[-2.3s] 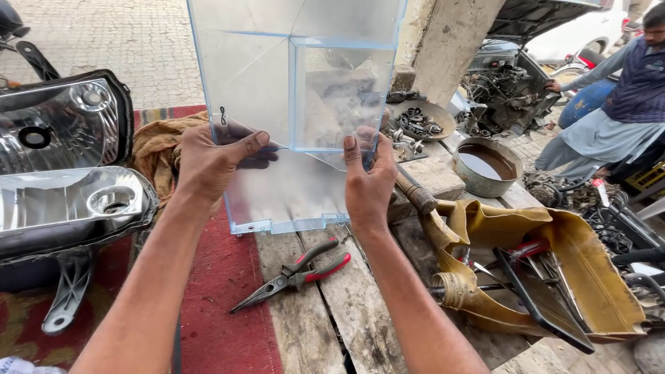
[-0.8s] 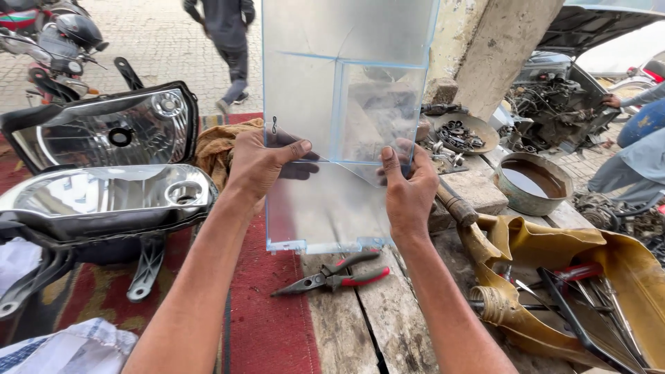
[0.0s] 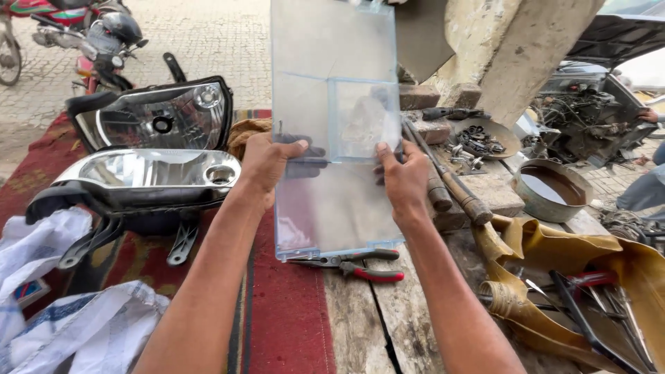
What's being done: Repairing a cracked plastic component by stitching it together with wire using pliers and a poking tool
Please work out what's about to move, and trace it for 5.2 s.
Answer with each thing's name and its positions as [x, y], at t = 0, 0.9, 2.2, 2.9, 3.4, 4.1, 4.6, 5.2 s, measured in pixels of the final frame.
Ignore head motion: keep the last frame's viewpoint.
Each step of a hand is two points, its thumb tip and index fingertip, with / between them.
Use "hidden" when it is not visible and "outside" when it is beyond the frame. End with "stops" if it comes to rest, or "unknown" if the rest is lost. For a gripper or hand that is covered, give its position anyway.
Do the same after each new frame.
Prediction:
cracked translucent plastic panel: [336, 129] [332, 138] [298, 102] [292, 99] [289, 97] [310, 99] stops
red-handled needle-nose pliers: [348, 267] [348, 267] [348, 267] [337, 258] [376, 145] [443, 116] [434, 118] [431, 116]
left hand: [314, 145]/[312, 138] [308, 147]/[307, 138] [191, 82]/[261, 92] [189, 77]/[257, 91] [197, 78]/[258, 94] [240, 79]/[284, 97] stops
right hand: [380, 143]/[388, 142] [374, 151]/[383, 146] [362, 134]/[380, 109] [343, 276]/[337, 249] [393, 172]/[369, 145] [442, 126]/[443, 126] [439, 128]/[437, 122] [436, 127]/[435, 119]

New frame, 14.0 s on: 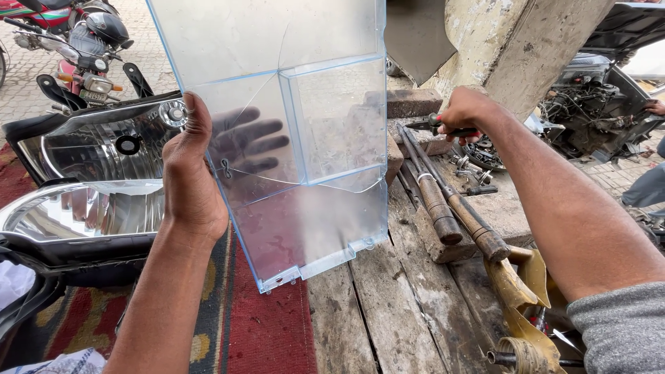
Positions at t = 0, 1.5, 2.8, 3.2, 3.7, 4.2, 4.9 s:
red-handled needle-nose pliers: [436, 124] [436, 121] [438, 126] [432, 130] [436, 131] [436, 132] [448, 106]
right hand: [440, 129]/[445, 131] [442, 119]/[444, 124] [446, 137]/[458, 135] [442, 128]/[456, 136] [450, 135]/[459, 137] [448, 135]/[457, 138] [467, 121]/[458, 99]

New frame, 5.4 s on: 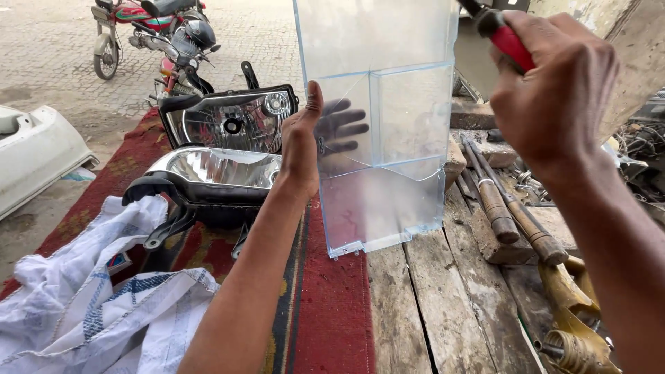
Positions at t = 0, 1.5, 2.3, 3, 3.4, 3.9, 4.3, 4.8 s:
cracked translucent plastic panel: [376, 109] [374, 166] [378, 165] [379, 163] [378, 161] stops
red-handled needle-nose pliers: [492, 26] [395, 218] [399, 220] [401, 220] [405, 227] [397, 226] stops
left hand: [314, 86]/[351, 104] [305, 125]/[349, 143] [306, 123]/[352, 141] [316, 123]/[355, 143] [311, 119]/[353, 141] [317, 119]/[354, 136] [311, 113]/[353, 137] [313, 117]/[342, 138]
right hand: [497, 44]/[499, 24] [437, 244]/[402, 207] [429, 238]/[405, 212] [431, 243]/[407, 212] [420, 245]/[412, 216] [406, 242]/[395, 219] [403, 240]/[392, 219] [401, 239]/[393, 219]

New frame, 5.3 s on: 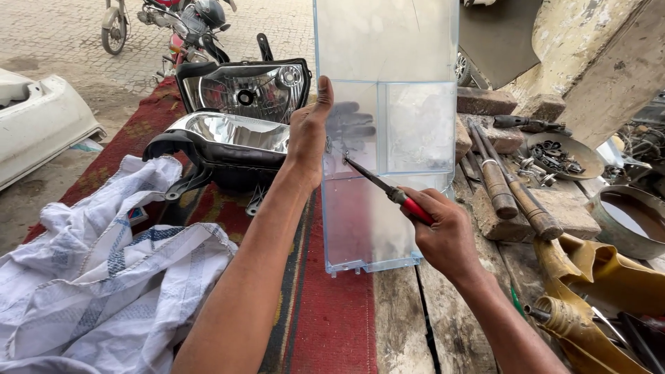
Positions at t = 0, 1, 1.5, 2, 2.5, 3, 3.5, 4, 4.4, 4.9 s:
cracked translucent plastic panel: [384, 128] [386, 128] [387, 127] [386, 126] [388, 128] [384, 123] [405, 117] [424, 115] [414, 116] [409, 129]
red-handled needle-nose pliers: [398, 195] [397, 197] [397, 193] [404, 195] [401, 197] [385, 295] [385, 281] stops
small twisted wire staple: [345, 158] [345, 158] [346, 157] [349, 156] [347, 157] [347, 152] [369, 151] [386, 142] [374, 139] [373, 146]
left hand: [325, 78]/[363, 109] [324, 76]/[360, 105] [327, 74]/[364, 105] [327, 75]/[366, 106] [326, 75]/[365, 106] [321, 68]/[359, 100] [352, 65]/[383, 96] [371, 64]/[401, 96] [361, 63]/[394, 98] [361, 70]/[386, 103]
right hand: [402, 209]/[395, 188] [402, 210]/[396, 189] [405, 209]/[398, 186] [409, 210]/[404, 188] [406, 212]/[400, 192] [415, 289]/[398, 276] [552, 111]/[553, 123] [591, 163]/[613, 191] [582, 158]/[592, 202] [403, 133]/[393, 114]

